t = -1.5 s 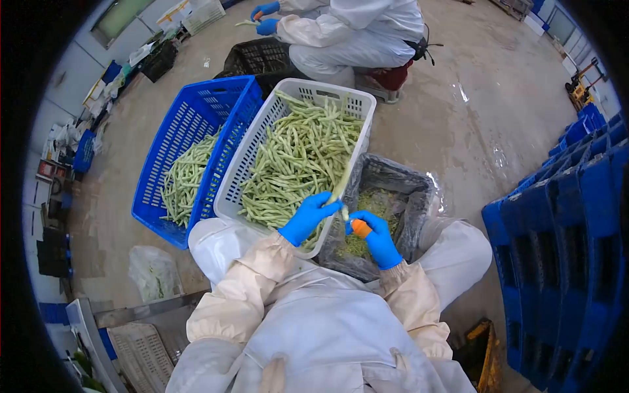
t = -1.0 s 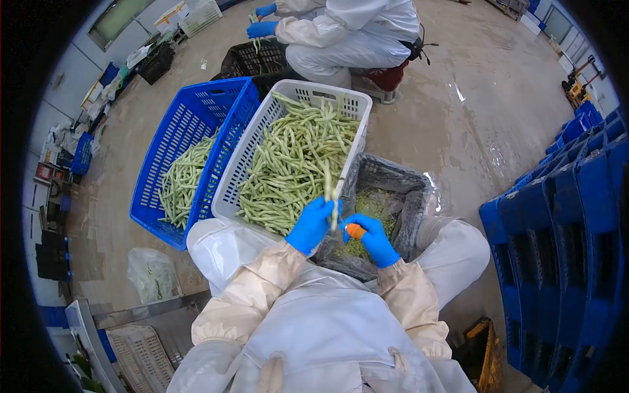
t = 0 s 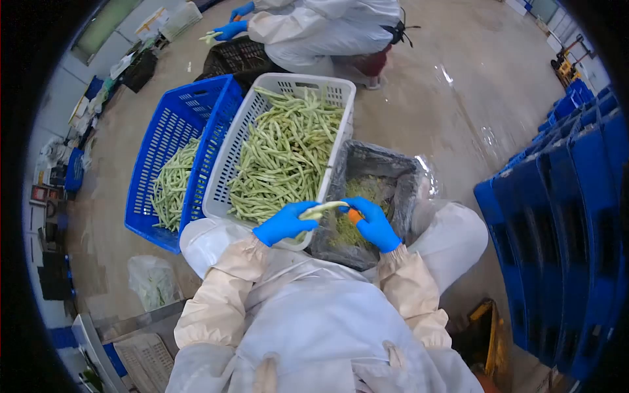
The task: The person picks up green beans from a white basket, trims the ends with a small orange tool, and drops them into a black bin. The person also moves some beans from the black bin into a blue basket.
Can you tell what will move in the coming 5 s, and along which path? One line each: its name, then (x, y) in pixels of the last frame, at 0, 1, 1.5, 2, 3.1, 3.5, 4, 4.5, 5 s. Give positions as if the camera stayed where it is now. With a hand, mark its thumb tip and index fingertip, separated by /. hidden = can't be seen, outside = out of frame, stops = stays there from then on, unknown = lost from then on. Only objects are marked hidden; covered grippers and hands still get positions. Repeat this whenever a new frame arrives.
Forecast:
small orange trimming tool: (354, 215) (347, 215) (366, 212) (345, 216) (334, 219) (324, 232) (326, 232) (361, 201) (345, 211)
pair of green beans: (319, 209) (314, 194) (156, 150) hidden hidden hidden hidden hidden hidden
green bean: hidden hidden hidden hidden (303, 175) (311, 183) (321, 208) (287, 206) (298, 205)
left hand: (318, 226)/(322, 210) (317, 188)/(321, 184) (167, 154)/(158, 154) (303, 164)/(305, 157) (294, 160)/(306, 155) (309, 160)/(315, 167) (329, 202)/(332, 209) (291, 202)/(299, 203) (302, 210)/(308, 208)
right hand: (353, 213)/(345, 204) (348, 210)/(345, 210) (365, 209)/(371, 207) (346, 216)/(349, 209) (332, 216)/(330, 206) (325, 233)/(322, 219) (329, 228)/(327, 221) (365, 197)/(364, 187) (340, 211)/(337, 207)

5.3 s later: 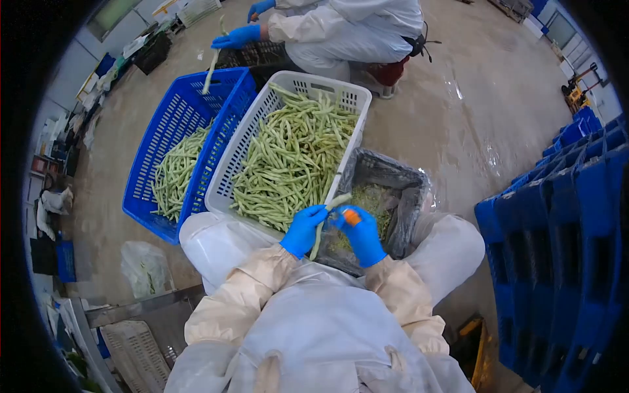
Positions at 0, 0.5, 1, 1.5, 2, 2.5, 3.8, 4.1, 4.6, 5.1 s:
small orange trimming tool: (351, 217) (371, 216) (345, 218) (337, 214) (336, 230) (396, 205) (340, 221) (330, 224) (347, 222) (344, 217)
green bean: (321, 218) (162, 143) hidden hidden hidden hidden hidden hidden hidden hidden
green bean: hidden hidden hidden (315, 175) (324, 193) (310, 210) (318, 223) (311, 220) (199, 175) hidden
left hand: (323, 210)/(328, 208) (169, 141)/(167, 139) (301, 150)/(292, 151) (312, 181)/(315, 182) (322, 198)/(326, 197) (306, 214)/(311, 216) (314, 228)/(320, 231) (305, 226)/(312, 232) (197, 167)/(205, 165) (280, 156)/(281, 153)
right hand: (348, 214)/(342, 212) (368, 213)/(372, 211) (343, 217)/(346, 210) (336, 209)/(338, 198) (335, 226)/(334, 220) (397, 205)/(397, 199) (337, 215)/(330, 210) (326, 219)/(319, 216) (342, 222)/(340, 218) (344, 215)/(346, 205)

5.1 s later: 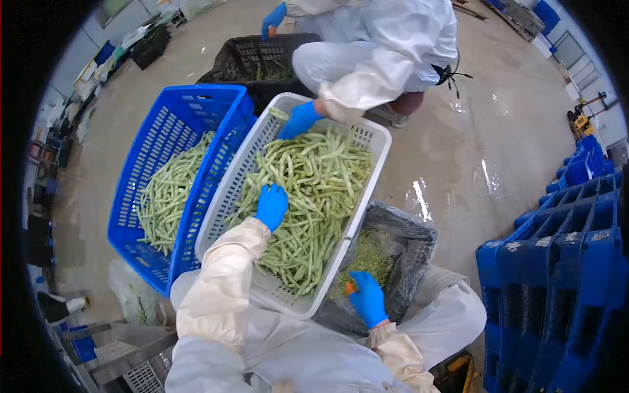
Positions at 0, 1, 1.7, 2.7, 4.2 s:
small orange trimming tool: (351, 287) (347, 310) (350, 311) (354, 301) (349, 310)
green bean: hidden (315, 273) (332, 291) (311, 297) hidden
left hand: (280, 203)/(281, 199) (308, 258)/(310, 257) (335, 280)/(334, 284) (304, 282)/(313, 278) (322, 297)/(335, 290)
right hand: (351, 285)/(354, 273) (346, 306)/(345, 294) (356, 308)/(356, 300) (351, 297)/(347, 294) (344, 308)/(342, 298)

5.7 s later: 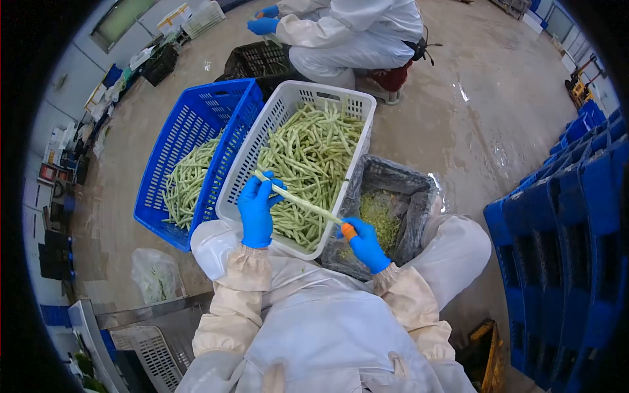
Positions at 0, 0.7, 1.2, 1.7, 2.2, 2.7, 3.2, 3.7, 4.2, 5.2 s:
small orange trimming tool: (348, 231) (336, 242) (385, 221) (354, 224) (351, 211) (342, 229) (335, 243) (375, 217) (352, 230) (363, 220)
green bean: (298, 200) (313, 226) (174, 164) hidden hidden hidden hidden hidden hidden hidden
green bean: hidden hidden hidden hidden (287, 154) (299, 189) (330, 202) (308, 233) (312, 227) hidden
left hand: (268, 182)/(270, 174) (301, 205)/(307, 202) (183, 176)/(181, 166) (297, 168)/(299, 164) (283, 149)/(286, 147) (290, 177)/(296, 177) (329, 192)/(336, 195) (311, 228)/(320, 224) (314, 232)/(320, 229) (266, 169)/(268, 165)
right hand: (343, 228)/(338, 224) (333, 237)/(328, 233) (387, 215)/(388, 215) (353, 223)/(356, 217) (351, 207)/(352, 197) (341, 228)/(340, 215) (334, 239)/(333, 232) (376, 213)/(377, 200) (354, 227)/(350, 218) (365, 219)/(366, 210)

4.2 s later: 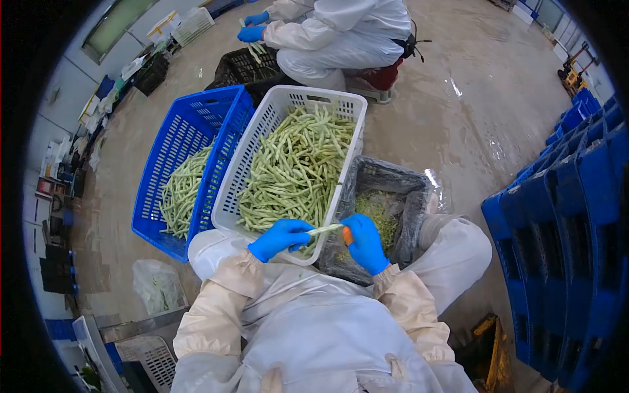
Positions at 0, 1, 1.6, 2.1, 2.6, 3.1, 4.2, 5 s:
small orange trimming tool: (347, 235) (358, 223) (345, 222) (338, 236) (335, 242) (341, 238) (346, 238) (371, 230)
green bean: hidden hidden hidden (312, 194) (315, 200) (325, 201) (310, 230) hidden
left hand: (308, 239)/(314, 235) (259, 177)/(261, 172) (285, 164)/(280, 164) (319, 184)/(312, 193) (321, 184)/(309, 199) (330, 185)/(318, 199) (321, 234)/(316, 229) (198, 155)/(197, 153)
right hand: (348, 231)/(344, 223) (360, 222)/(361, 213) (345, 220)/(347, 213) (335, 233)/(334, 219) (334, 238)/(334, 225) (341, 237)/(342, 229) (349, 237)/(342, 226) (370, 229)/(371, 225)

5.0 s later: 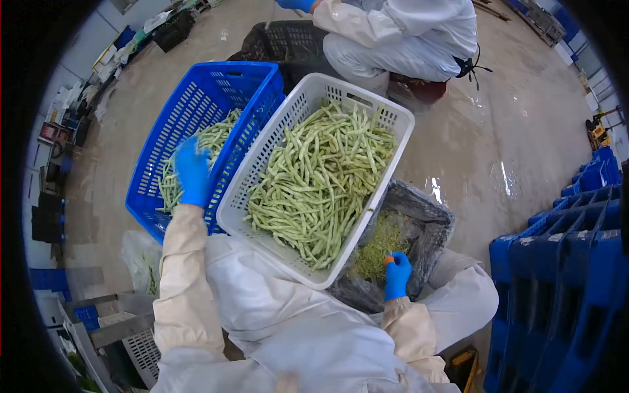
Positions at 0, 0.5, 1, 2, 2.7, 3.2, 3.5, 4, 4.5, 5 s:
small orange trimming tool: (389, 259) (372, 257) (355, 270) (382, 270) (382, 271) (380, 276) (376, 275) (371, 272) (397, 260) (375, 254)
green bean: hidden hidden (317, 213) (349, 251) (330, 271) (336, 262) (332, 258) (330, 257) (190, 190) hidden
left hand: (213, 149)/(212, 146) (296, 186)/(296, 185) (310, 197)/(320, 197) (353, 251)/(353, 253) (335, 266)/(341, 262) (337, 263)/(340, 258) (333, 258)/(335, 253) (334, 262)/(335, 256) (185, 186)/(189, 178) (302, 198)/(300, 193)
right hand: (389, 259)/(390, 255) (372, 255)/(372, 250) (354, 265)/(360, 248) (384, 268)/(380, 265) (384, 266)/(383, 249) (378, 272)/(382, 252) (376, 272)/(375, 259) (370, 269)/(369, 262) (394, 256)/(389, 255) (375, 252)/(384, 244)

